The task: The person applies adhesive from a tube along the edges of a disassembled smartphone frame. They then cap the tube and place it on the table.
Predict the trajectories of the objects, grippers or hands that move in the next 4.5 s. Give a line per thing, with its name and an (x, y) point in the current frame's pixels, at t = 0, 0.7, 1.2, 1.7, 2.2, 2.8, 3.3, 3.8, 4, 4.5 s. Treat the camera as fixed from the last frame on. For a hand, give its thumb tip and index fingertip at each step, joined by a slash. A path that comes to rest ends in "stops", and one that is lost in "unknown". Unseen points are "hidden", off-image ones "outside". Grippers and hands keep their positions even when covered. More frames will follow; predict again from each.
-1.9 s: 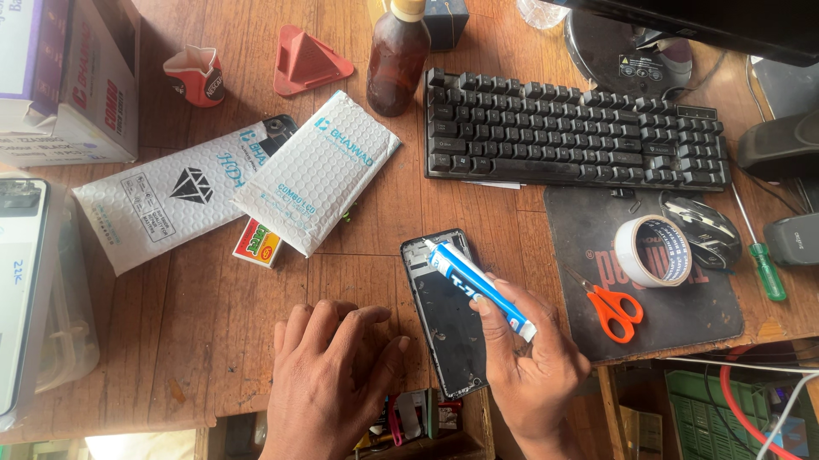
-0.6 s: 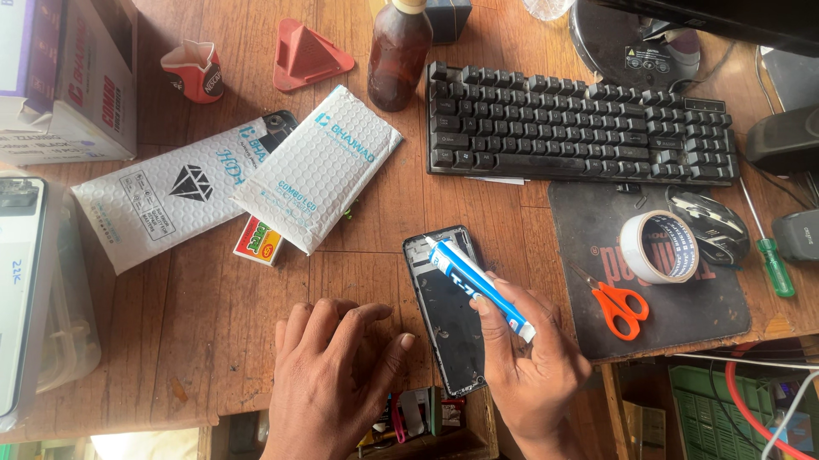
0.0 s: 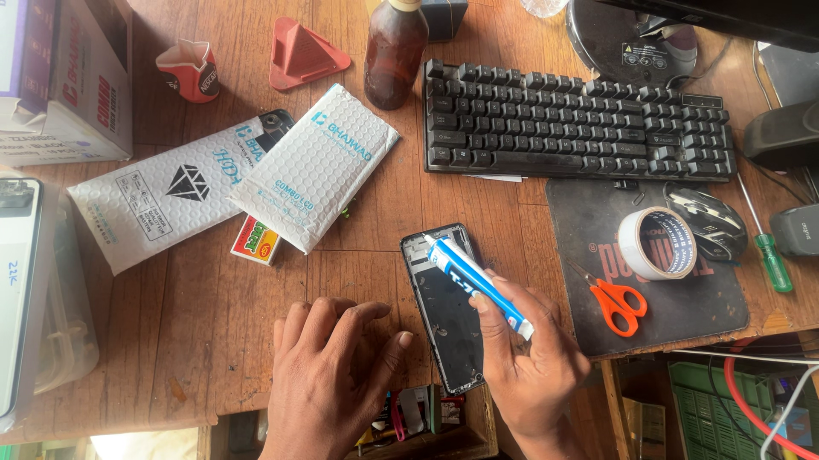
blue and white adhesive tube: (479, 285) (488, 282) (497, 281) (490, 283) (495, 281) (508, 275) (505, 279) (502, 279) (504, 279) (517, 281)
right hand: (484, 303)/(502, 281) (493, 298)/(511, 279) (501, 297)/(520, 277) (492, 298)/(510, 280) (498, 296)/(516, 277) (511, 291)/(534, 275) (509, 292)/(532, 275) (503, 295)/(523, 275) (506, 295)/(527, 276) (518, 294)/(544, 279)

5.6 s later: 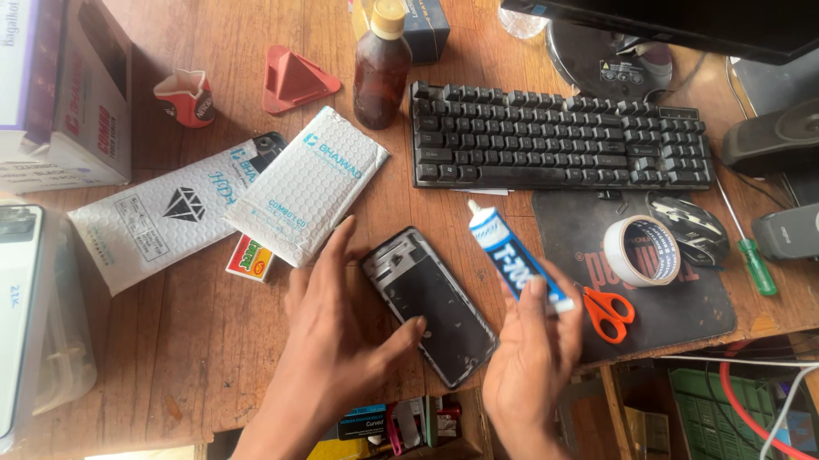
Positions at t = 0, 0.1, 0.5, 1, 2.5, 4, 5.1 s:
blue and white adhesive tube: (517, 259) (507, 240) (484, 187) (454, 296) (443, 299) (460, 326) (453, 323)
black disassembled smartphone frame: (429, 307) (421, 302) (438, 294) (442, 290) (442, 290) (454, 285) (454, 285)
left hand: (415, 333)/(345, 218) (400, 354)/(324, 232) (407, 433)/(334, 312) (365, 377)/(335, 322) (338, 357)/(331, 331) (421, 389)/(393, 328) (425, 388)/(393, 325)
right hand: (542, 288)/(544, 267) (532, 262)/(531, 240) (506, 203)/(509, 179) (469, 312)/(474, 287) (459, 313)/(463, 289) (475, 347)/(485, 319) (466, 344)/(478, 316)

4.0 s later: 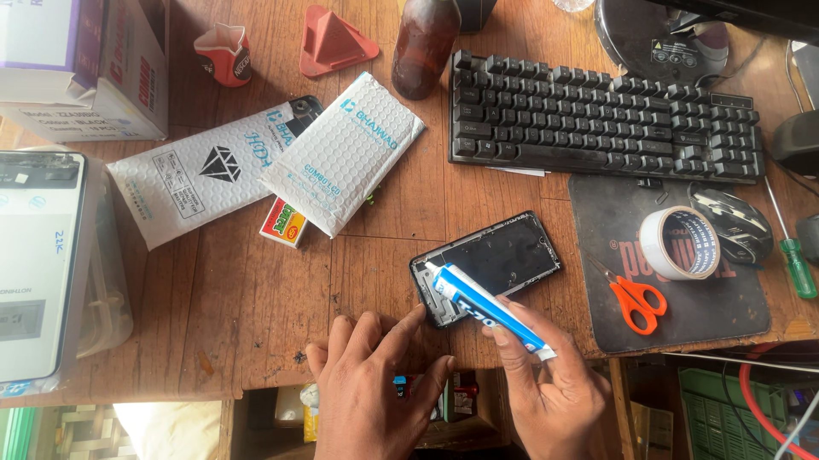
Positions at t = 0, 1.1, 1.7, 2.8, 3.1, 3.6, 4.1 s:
blue and white adhesive tube: (489, 310) (482, 306) (491, 304) (497, 299) (497, 300) (501, 297) (507, 295)
right hand: (503, 332)/(516, 306) (494, 328)/(509, 302) (502, 322)/(520, 299) (511, 319)/(527, 297) (511, 318)/(527, 296) (515, 319)/(532, 294) (519, 318)/(535, 294)

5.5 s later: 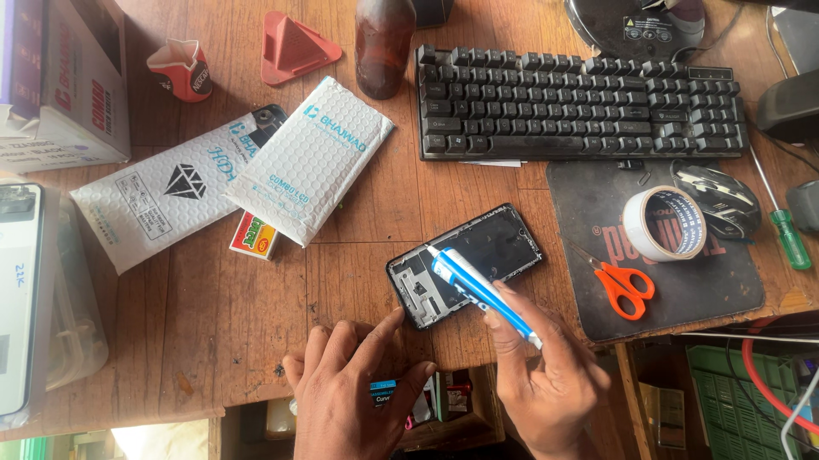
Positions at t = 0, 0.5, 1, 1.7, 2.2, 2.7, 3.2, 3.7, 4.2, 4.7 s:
blue and white adhesive tube: (482, 293) (510, 284) (502, 286) (507, 277) (506, 278) (510, 277) (511, 276) (524, 269) stops
left hand: (429, 373)/(400, 306) (429, 369)/(402, 302) (433, 368)/(364, 274) (435, 342)/(376, 255) stops
right hand: (497, 317)/(512, 292) (525, 298)/(540, 273) (516, 303)/(532, 278) (521, 296)/(537, 271) (520, 296)/(533, 273) (520, 294)/(536, 272) (523, 295)/(537, 270) (535, 288)/(549, 262) stops

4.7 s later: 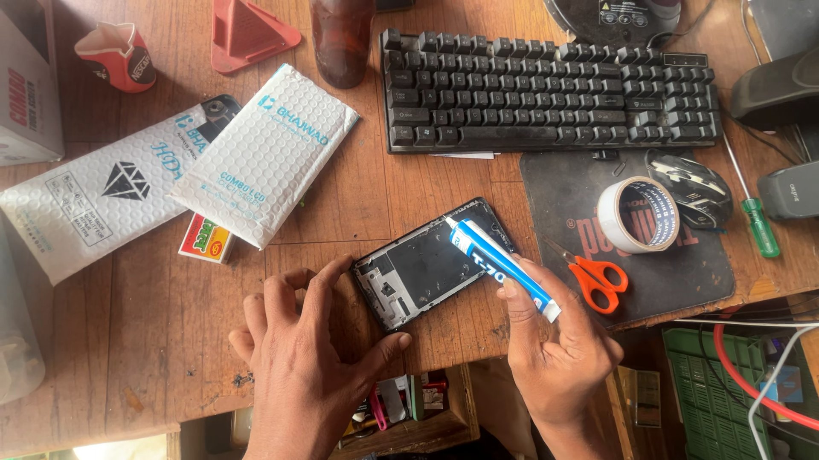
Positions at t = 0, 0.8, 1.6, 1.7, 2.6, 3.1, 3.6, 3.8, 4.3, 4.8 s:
blue and white adhesive tube: (502, 267) (506, 264) (520, 258) (524, 258) (511, 260) (512, 260) (541, 255) (559, 258) (538, 275) (528, 274)
black disassembled smartphone frame: (434, 264) (434, 263) (434, 264) (434, 264) (433, 266) (433, 267) (434, 271) (433, 279) (437, 294) (437, 294)
left hand: (406, 345)/(344, 256) (409, 344)/(344, 255) (413, 341)/(345, 259) (411, 342)/(346, 262) (407, 348)/(345, 266) (410, 347)/(344, 267) (407, 354)/(342, 270) (419, 365)/(342, 290) (436, 384)/(350, 322) (438, 385)/(352, 321)
right hand: (511, 285)/(528, 261) (517, 281)/(532, 256) (528, 275)/(545, 251) (533, 275)/(549, 251) (522, 277)/(539, 254) (523, 277)/(537, 251) (551, 270)/(570, 247) (566, 276)/(586, 254) (546, 294)/(565, 269) (536, 289)/(556, 268)

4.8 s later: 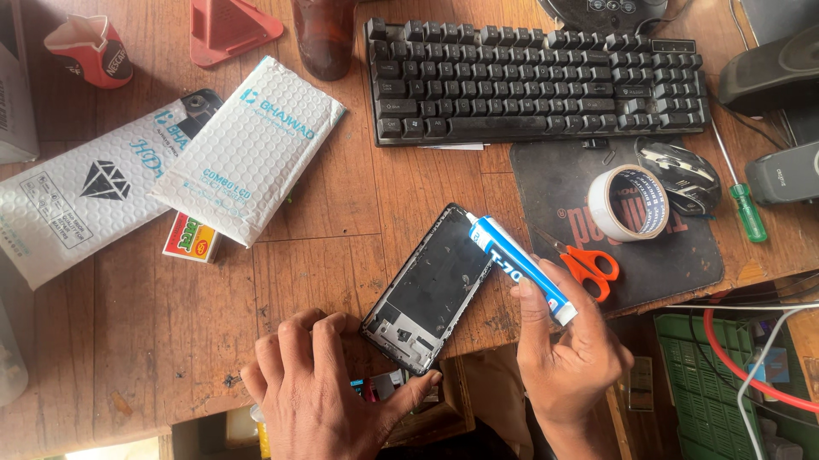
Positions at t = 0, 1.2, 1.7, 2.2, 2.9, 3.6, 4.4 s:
blue and white adhesive tube: (521, 267) (511, 260) stops
right hand: (529, 282)/(549, 260) (518, 275)/(538, 252) (514, 275)/(533, 250) (514, 272)/(532, 250) (519, 273)/(532, 250) (524, 274)/(539, 251) (523, 276)/(540, 252)

